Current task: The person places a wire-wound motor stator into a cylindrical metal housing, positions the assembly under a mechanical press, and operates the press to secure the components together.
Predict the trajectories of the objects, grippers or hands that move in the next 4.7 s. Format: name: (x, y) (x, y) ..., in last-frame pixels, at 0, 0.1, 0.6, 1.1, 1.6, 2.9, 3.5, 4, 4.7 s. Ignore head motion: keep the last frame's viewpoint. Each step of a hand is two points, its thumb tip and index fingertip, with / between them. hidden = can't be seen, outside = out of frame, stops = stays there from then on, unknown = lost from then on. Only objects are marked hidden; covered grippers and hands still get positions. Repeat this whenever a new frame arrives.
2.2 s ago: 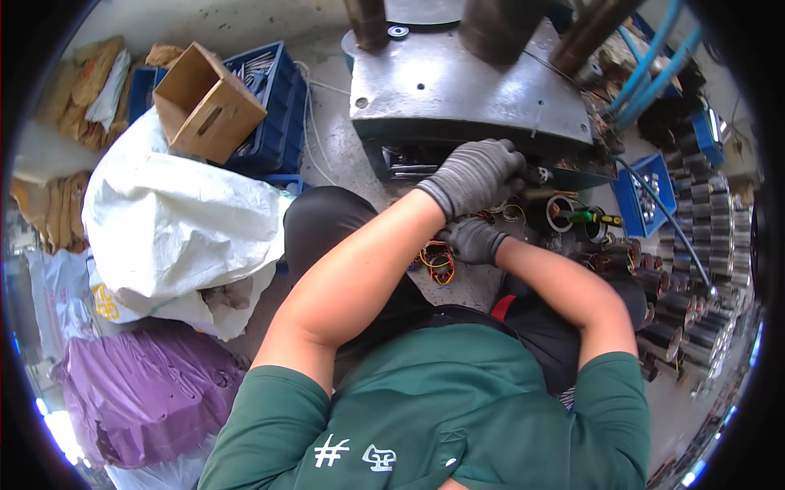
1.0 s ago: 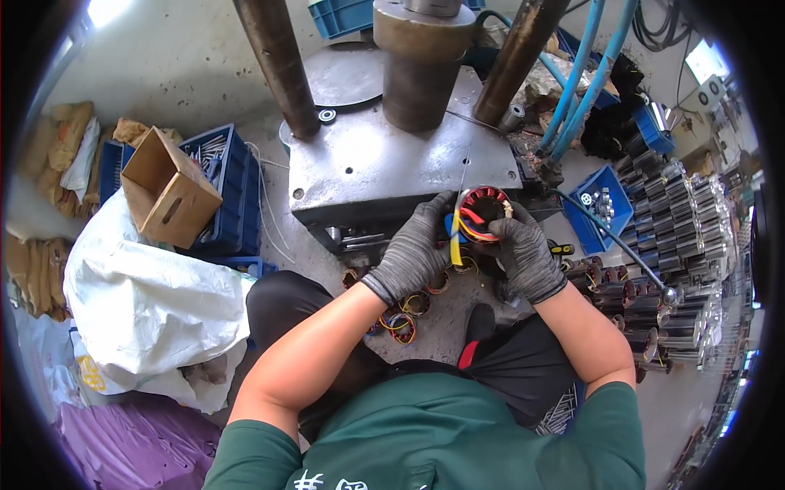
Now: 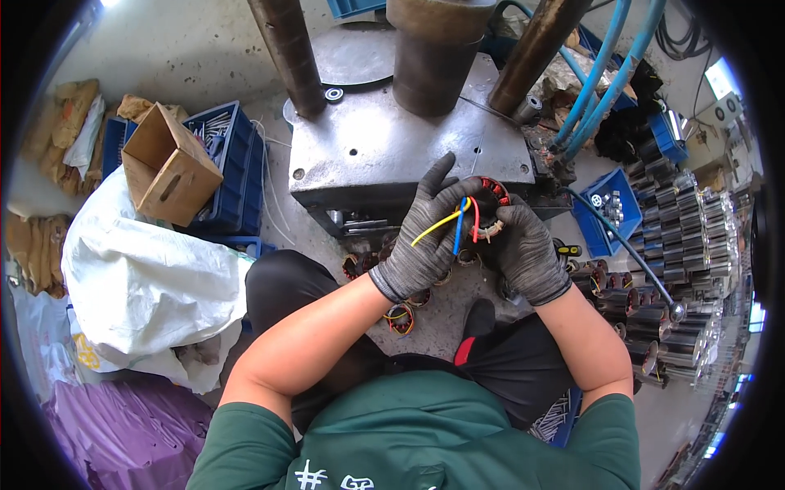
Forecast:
wire-wound motor stator: (483, 211) (476, 214) (478, 223) (474, 222) (469, 221) (467, 210) (447, 190) (412, 165) (421, 172)
left hand: (476, 214)/(464, 165) (477, 214)/(476, 179) (472, 237)/(482, 213) (465, 219)/(459, 187) (465, 217)/(455, 185) (475, 244)/(454, 169) (470, 232)/(424, 148) (376, 157)/(422, 154) (381, 158)/(439, 156)
right hand: (505, 205)/(486, 192) (500, 203)/(478, 192) (471, 246)/(467, 199) (473, 239)/(471, 191) (468, 241)/(470, 197) (479, 254)/(488, 168) (493, 197)/(493, 175) (484, 192)/(484, 168) (450, 173)/(453, 155)

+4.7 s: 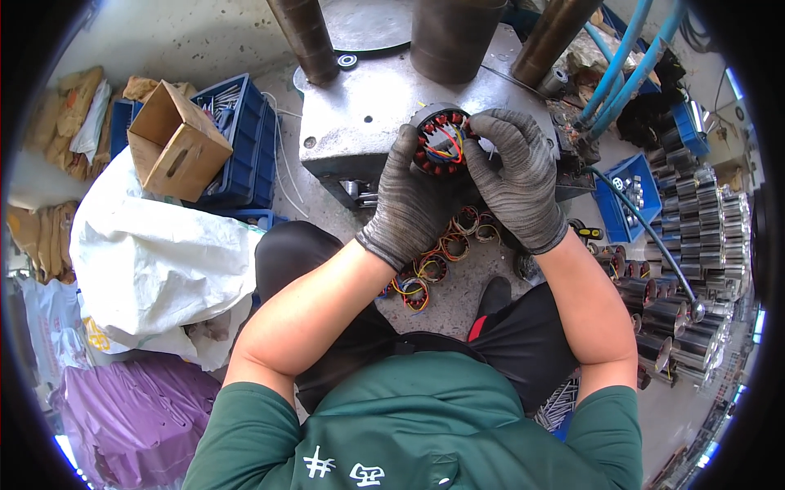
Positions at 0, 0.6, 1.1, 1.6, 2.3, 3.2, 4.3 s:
wire-wound motor stator: (443, 140) (451, 150) (418, 131) (407, 125) (437, 151) (456, 169) (438, 152)
thin metal rod: (495, 140) (495, 140) (495, 140) (513, 136) (548, 129) (534, 154) (539, 162)
left hand: (399, 124)/(462, 124) (409, 130)/(471, 134) (361, 120)/(440, 128) (342, 118)/(431, 120) (388, 128)/(458, 154) (424, 138)/(467, 167) (391, 126)/(460, 155)
right hand: (474, 142)/(478, 122) (476, 146)/(475, 138) (503, 173)/(505, 158) (506, 164)/(491, 131) (588, 134)/(580, 112) (530, 154)/(532, 135) (555, 167)/(551, 150)

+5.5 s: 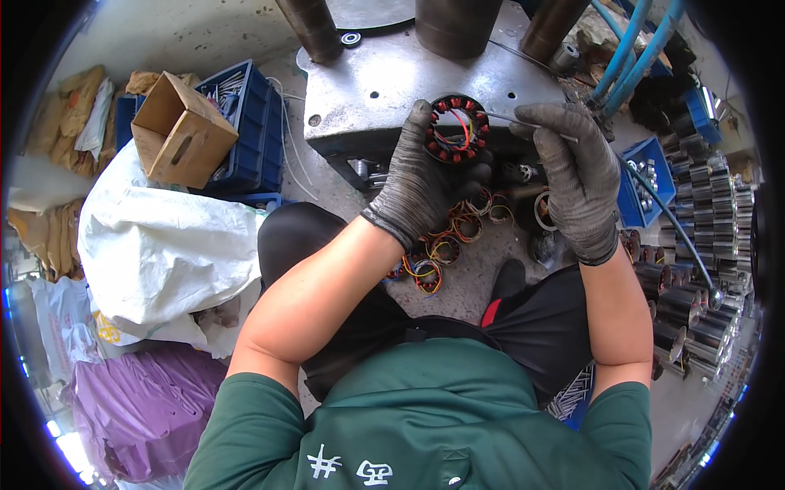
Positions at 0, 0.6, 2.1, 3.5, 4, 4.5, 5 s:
wire-wound motor stator: (456, 129) (438, 113) (451, 115) (458, 112) (500, 144) (515, 168) outside
thin metal rod: (525, 122) hidden (491, 100) stops
left hand: (413, 98)/(475, 134) (386, 94)/(460, 116) (411, 101)/(465, 103) (433, 106)/(476, 116) (515, 188)/(481, 96) (517, 204)/(513, 114) unknown
right hand: (545, 133)/(532, 112) (539, 118)/(532, 105) (482, 129)/(495, 111) (515, 155)/(518, 140) (530, 183)/(525, 165) (528, 189)/(535, 159) (524, 179)/(519, 158)

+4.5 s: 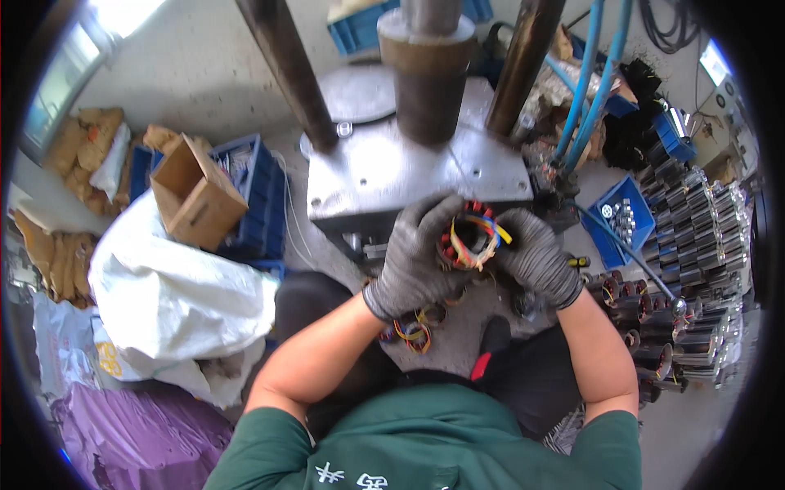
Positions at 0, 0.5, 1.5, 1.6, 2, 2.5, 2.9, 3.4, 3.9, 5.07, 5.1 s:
wire-wound motor stator: (471, 236) (474, 3) outside outside outside outside outside outside outside outside outside
press lever with ball knob: (630, 251) (630, 251) (630, 251) (630, 251) (630, 251) (630, 251) (630, 251) (630, 251) (630, 251) (587, 231) (589, 230)
left hand: (473, 266)/(457, 197) (481, 40)/outside outside outside (414, 2)/outside outside outside outside outside (314, 372)/(302, 363) (312, 369)/(303, 361)
right hand: (487, 252)/(492, 226) (484, 244)/(480, 226) (465, 269)/(460, 248) (467, 271)/(462, 250) (471, 273)/(464, 254) (476, 267)/(471, 245) (477, 268)/(471, 246) (479, 265)/(475, 246) (485, 258)/(477, 235) (595, 253)/(591, 233) (603, 257)/(602, 236)

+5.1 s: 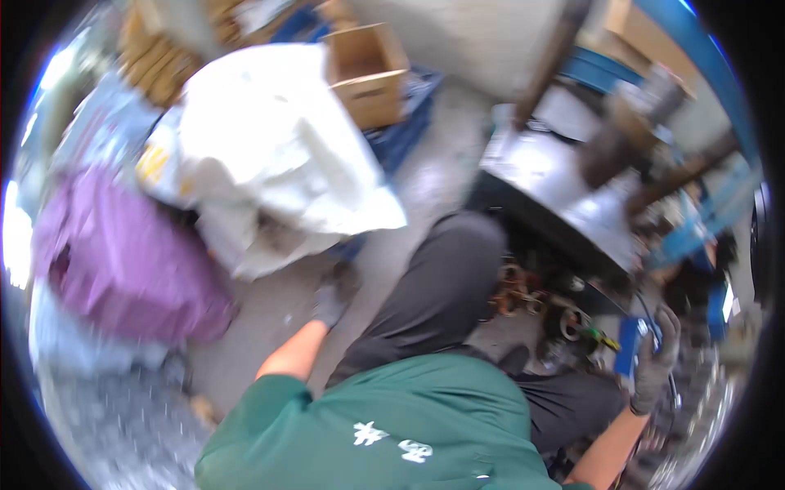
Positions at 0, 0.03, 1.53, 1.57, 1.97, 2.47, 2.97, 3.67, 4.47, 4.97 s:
shiny cylindrical metal housing: hidden hidden (619, 54) (622, 50) (615, 19) (638, 20) (650, 19) (673, 47) (674, 56) (677, 63)
press lever with ball knob: (649, 318) (651, 318) (676, 304) (676, 305) (676, 305) (679, 307) (677, 307) (678, 306) (668, 330) (651, 338)
left hand: (354, 292)/(347, 277) (355, 288)/(349, 276) (619, 64)/(614, 56) (626, 56)/(618, 46) (627, 19)/(610, 16) (654, 20)/(629, 17) (667, 26)/(636, 6) (687, 69)/(668, 29) (689, 82)/(663, 33) (675, 106)/(655, 71)
right hand: (654, 332)/(662, 316) (658, 337)/(666, 322) (727, 315)/(733, 321) (727, 315)/(733, 321) (726, 313)/(732, 319) (726, 314)/(732, 321) (725, 314)/(731, 321) (724, 318)/(729, 323) (699, 368)/(709, 360) (641, 388)/(650, 362)

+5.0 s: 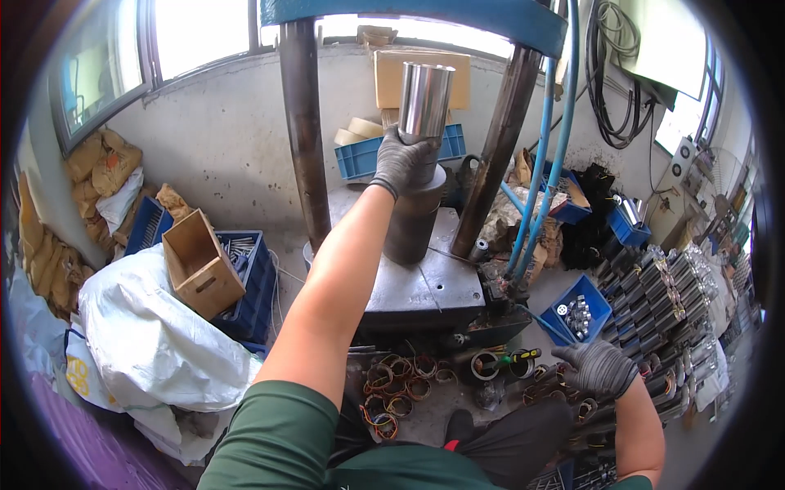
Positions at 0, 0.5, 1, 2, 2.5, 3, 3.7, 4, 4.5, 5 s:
press lever with ball knob: (549, 331) (540, 346) (542, 347) (542, 346) (541, 344) (542, 344) (569, 301) (544, 346) stops
blue press crossbeam: (417, 7) (514, 29) (532, 46) (488, 45) (457, 50) (440, 53) (471, 56) (476, 60) (429, 67) (422, 75)
right hand: (565, 376)/(560, 350) (548, 401)/(552, 396) (549, 406)/(555, 394) (558, 399)/(556, 392) (553, 394)/(557, 389) (555, 393)/(560, 388) (606, 260)/(614, 238) (552, 402)/(553, 393) (552, 394)/(559, 392) (554, 391)/(560, 390)

